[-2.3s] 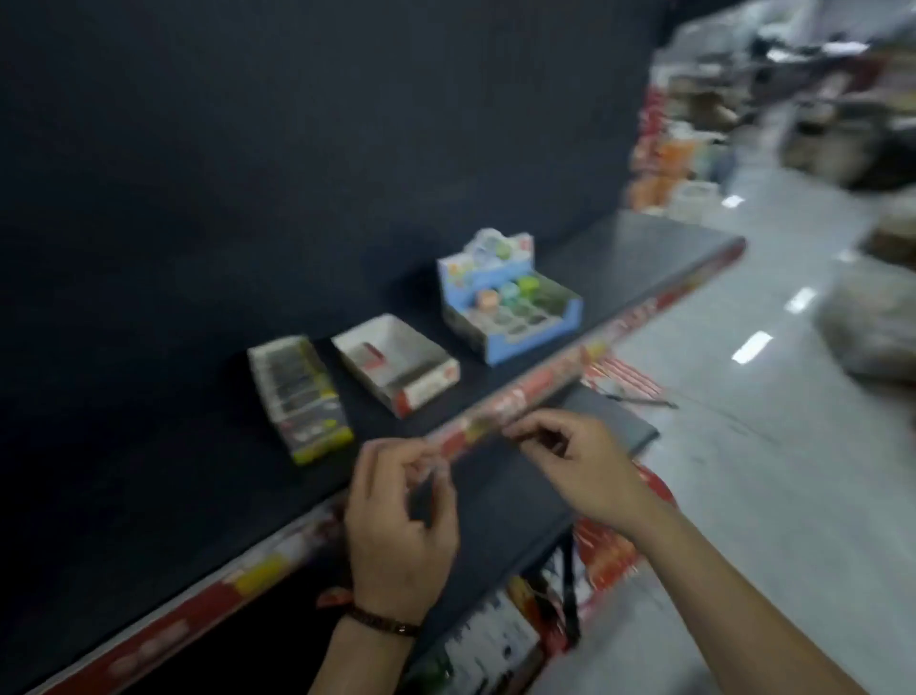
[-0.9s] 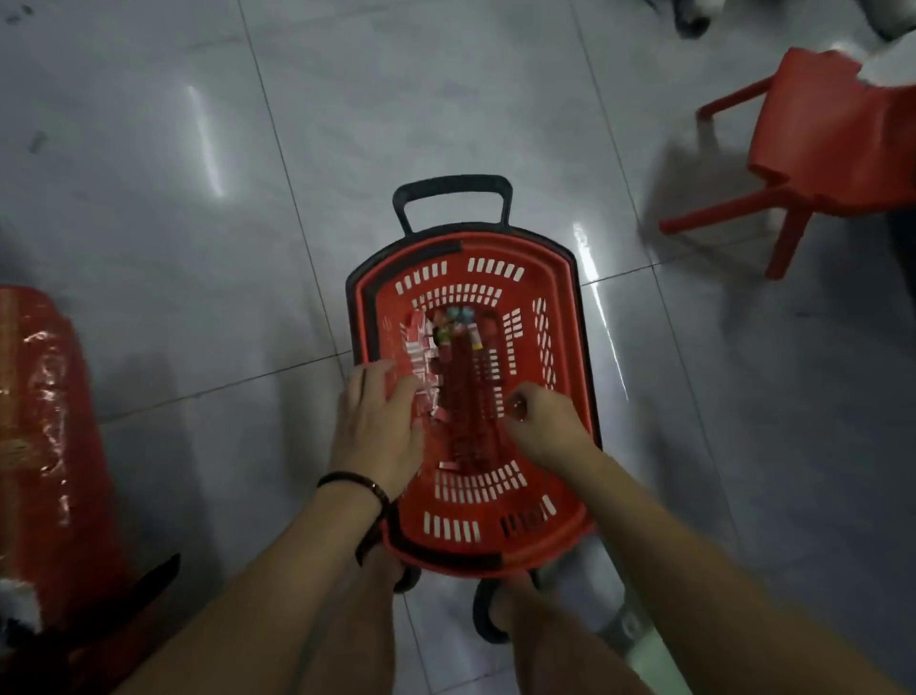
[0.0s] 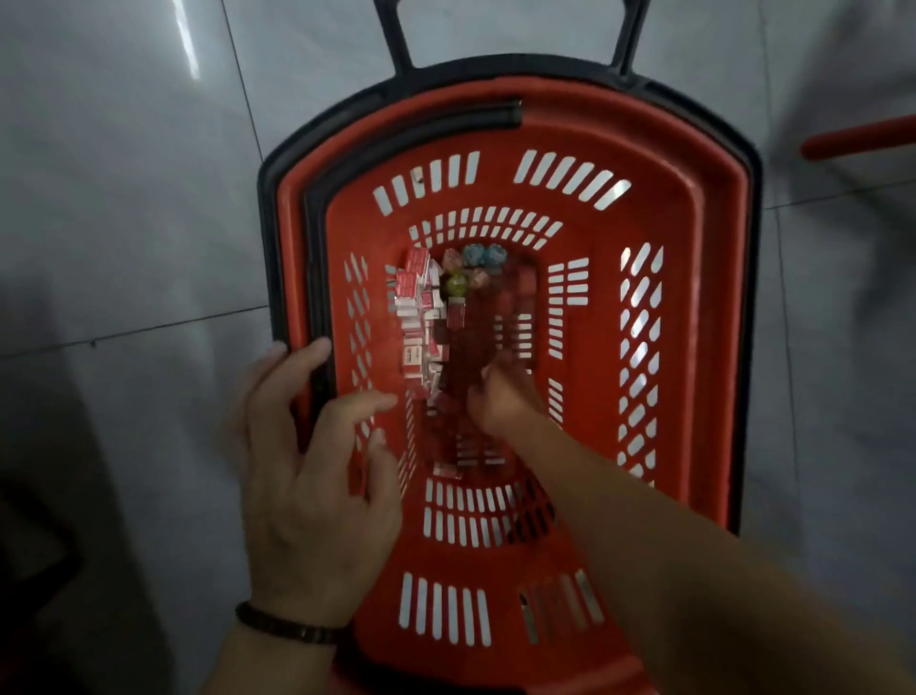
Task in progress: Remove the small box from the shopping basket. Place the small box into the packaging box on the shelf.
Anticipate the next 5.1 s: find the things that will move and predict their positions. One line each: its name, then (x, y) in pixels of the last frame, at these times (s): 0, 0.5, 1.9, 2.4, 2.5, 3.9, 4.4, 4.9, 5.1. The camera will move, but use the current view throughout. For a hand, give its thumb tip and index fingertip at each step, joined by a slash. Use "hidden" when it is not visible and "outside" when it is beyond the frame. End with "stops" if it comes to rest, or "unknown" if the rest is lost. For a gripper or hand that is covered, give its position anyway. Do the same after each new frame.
right hand: (474, 388)/(493, 374) (435, 421)/(451, 401) unknown

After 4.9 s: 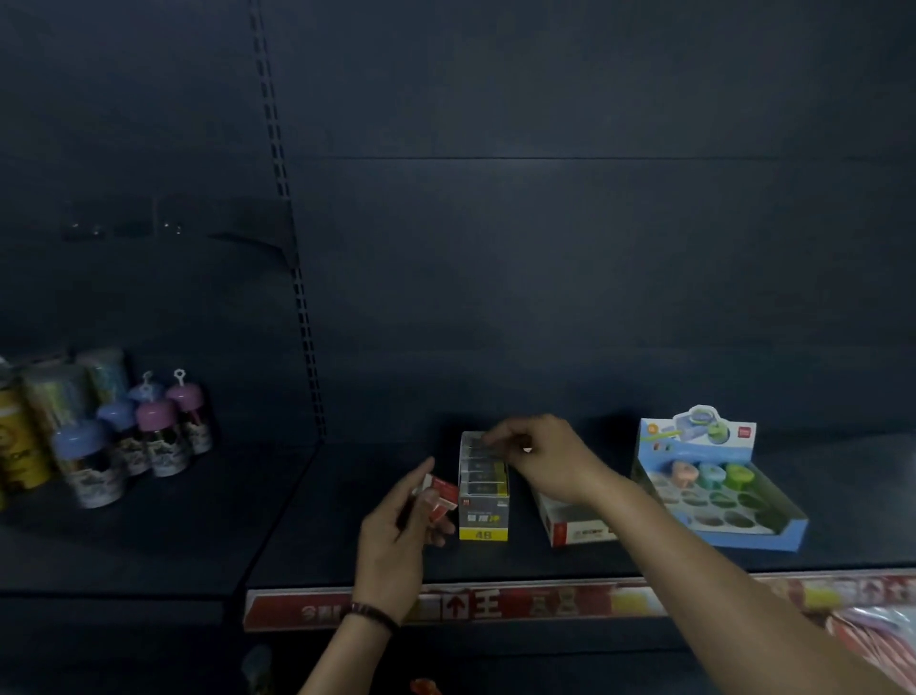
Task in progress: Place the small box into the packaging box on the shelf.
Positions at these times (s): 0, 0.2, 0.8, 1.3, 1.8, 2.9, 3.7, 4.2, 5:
small red and white eraser box: (441, 492) (467, 484) (565, 475) (566, 464) (546, 470) hidden (544, 476) stops
small red and white eraser box: (438, 509) (455, 510) (508, 515) (552, 519) (550, 525) (562, 479) (586, 464) (572, 468) (565, 472)
left hand: (428, 491)/(431, 461) (457, 479)/(461, 453) (549, 474)/(563, 472) (557, 526)/(576, 486) (555, 528)/(568, 514) (546, 481)/(546, 458) (579, 538)/(583, 519) (569, 528)/(577, 526) (556, 535)/(564, 513)
right hand: (499, 449)/(481, 447) (484, 496)/(484, 474) (571, 492)/(568, 467) (585, 460)/(570, 456) (567, 465)/(574, 454) (595, 482)/(590, 470) (598, 460)/(588, 460) (578, 471)/(573, 469) (628, 495)/(609, 484)

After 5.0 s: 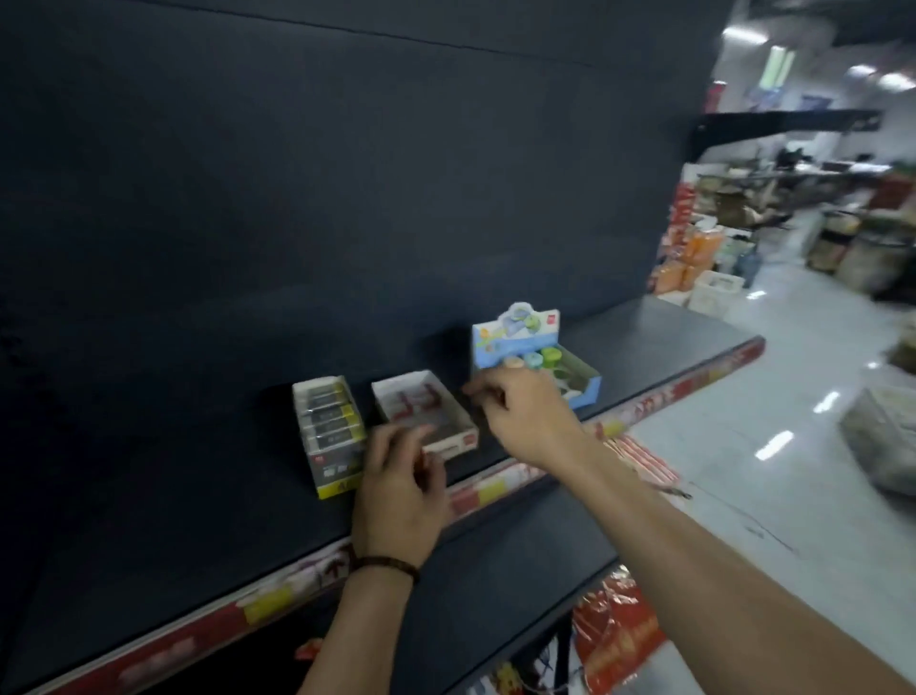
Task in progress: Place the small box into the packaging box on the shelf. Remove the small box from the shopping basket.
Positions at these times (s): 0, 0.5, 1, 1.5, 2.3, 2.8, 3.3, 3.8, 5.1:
small red and white eraser box: hidden hidden hidden hidden outside outside outside outside (455, 383)
left hand: (425, 458)/(429, 435) outside outside outside outside outside outside outside (451, 432)/(433, 430)
right hand: (484, 399)/(464, 394) outside outside outside outside outside outside outside (455, 386)/(458, 385)

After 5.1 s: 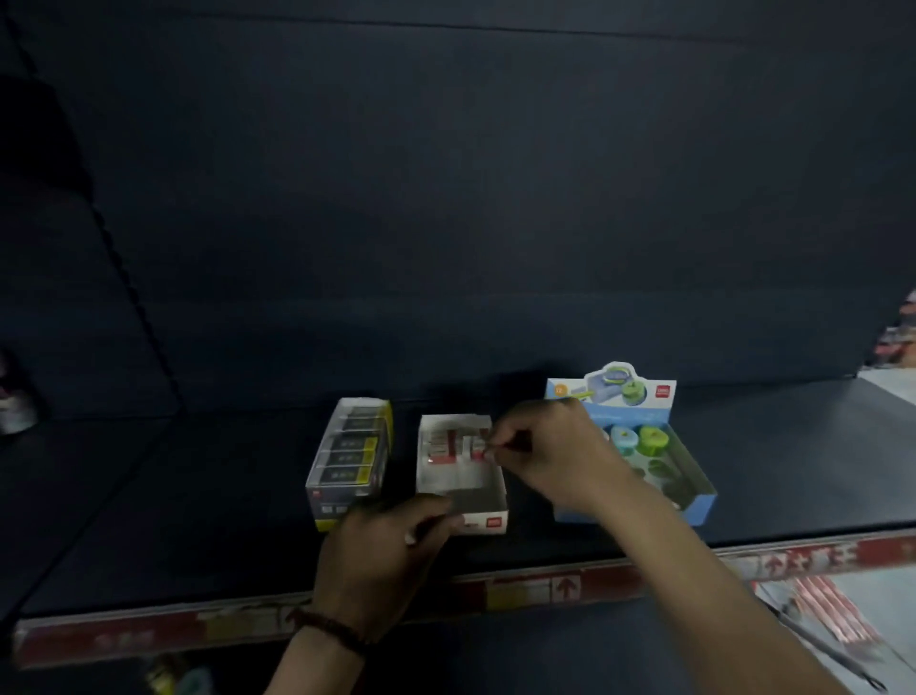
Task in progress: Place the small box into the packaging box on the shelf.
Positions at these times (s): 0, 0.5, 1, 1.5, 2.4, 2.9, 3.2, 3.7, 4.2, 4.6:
small red and white eraser box: (482, 449) (439, 466) (431, 473) (431, 473) (431, 473) (431, 473) (431, 473) hidden hidden hidden
small red and white eraser box: hidden hidden (404, 503) (443, 475) (472, 447) (466, 455) (469, 460) (456, 463) stops
small red and white eraser box: hidden hidden hidden (382, 491) (416, 506) (402, 528) (410, 508) (406, 455) (417, 456) (446, 459)
left hand: (457, 509)/(449, 495) (459, 513)/(455, 509) (415, 518)/(412, 472) (425, 482)/(441, 475) (437, 504)/(436, 491) (442, 510)/(444, 519) (433, 507)/(432, 482) (403, 463)/(406, 424) (408, 463)/(417, 444) (432, 526)/(436, 507)
right hand: (490, 450)/(494, 450) (435, 460)/(442, 454) (460, 432)/(443, 436) (444, 475)/(444, 456) (480, 450)/(484, 427) (473, 454)/(472, 451) (481, 452)/(478, 465) (467, 436)/(451, 432) (429, 481)/(428, 463) (465, 468)/(458, 456)

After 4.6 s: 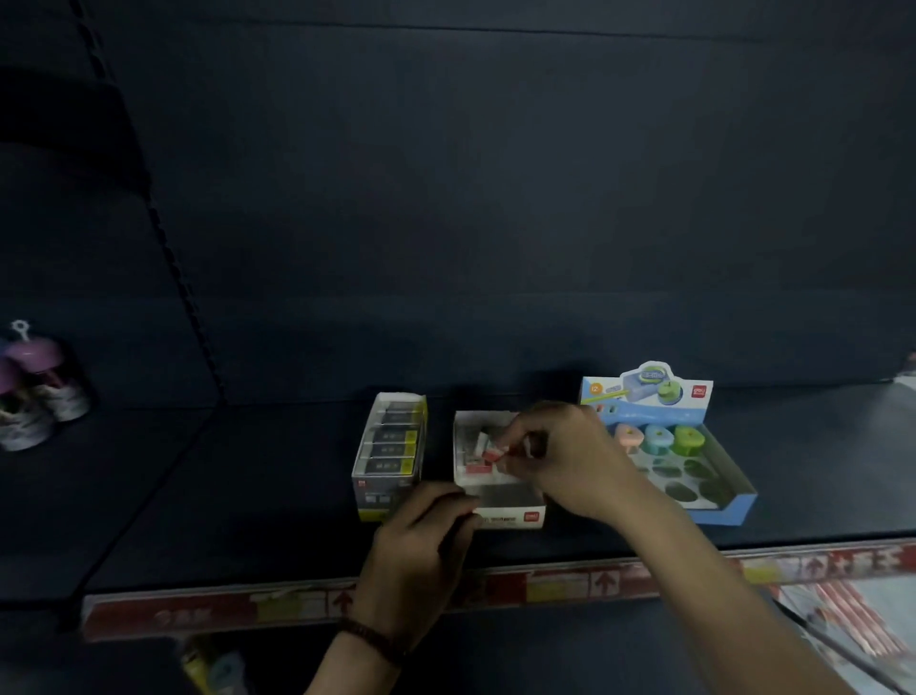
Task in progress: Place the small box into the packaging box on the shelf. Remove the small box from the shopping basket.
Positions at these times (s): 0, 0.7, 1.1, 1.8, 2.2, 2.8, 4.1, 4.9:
small red and white eraser box: (490, 451) (470, 480) (472, 476) hidden hidden hidden hidden hidden
left hand: (472, 518)/(477, 499) (471, 522)/(476, 499) (522, 589)/(528, 592) unknown
right hand: (505, 461)/(499, 449) (477, 471)/(465, 474) (603, 502)/(588, 486) unknown

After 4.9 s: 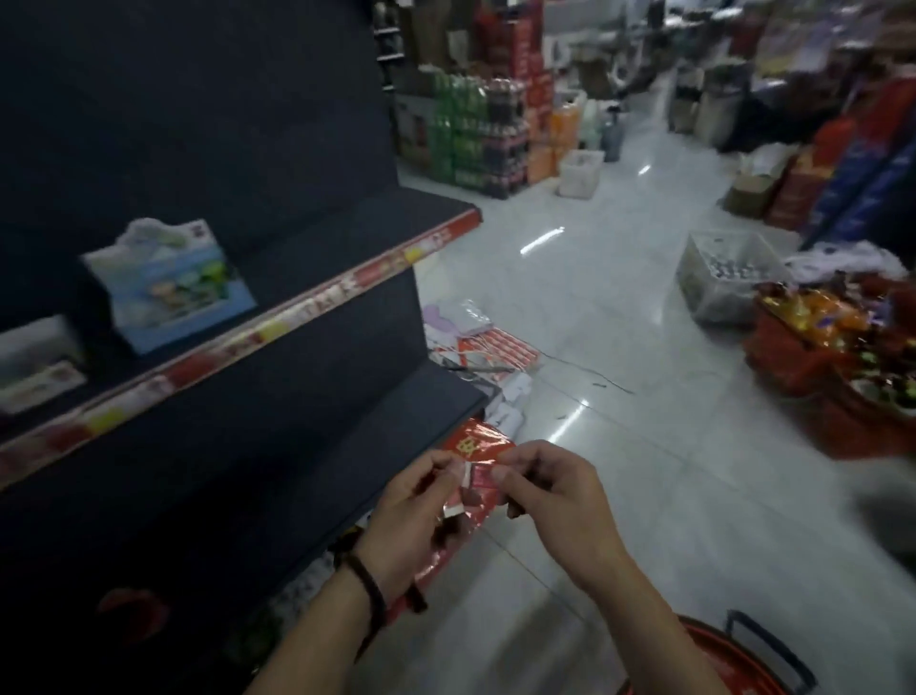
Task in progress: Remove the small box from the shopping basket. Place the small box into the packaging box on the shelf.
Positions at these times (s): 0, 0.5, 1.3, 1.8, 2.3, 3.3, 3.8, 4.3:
small red and white eraser box: (479, 476) (94, 440) outside (27, 360) outside hidden hidden hidden
small red and white eraser box: (403, 550) (37, 460) outside outside outside outside outside outside
small red and white eraser box: (452, 507) (62, 487) hidden hidden outside outside outside outside
left hand: (463, 466)/(474, 477) (66, 454)/(84, 442) outside outside outside outside outside outside
right hand: (497, 474)/(497, 471) (105, 458)/(82, 441) (5, 344)/(6, 345) (44, 351)/(55, 355) outside outside outside outside/(17, 385)

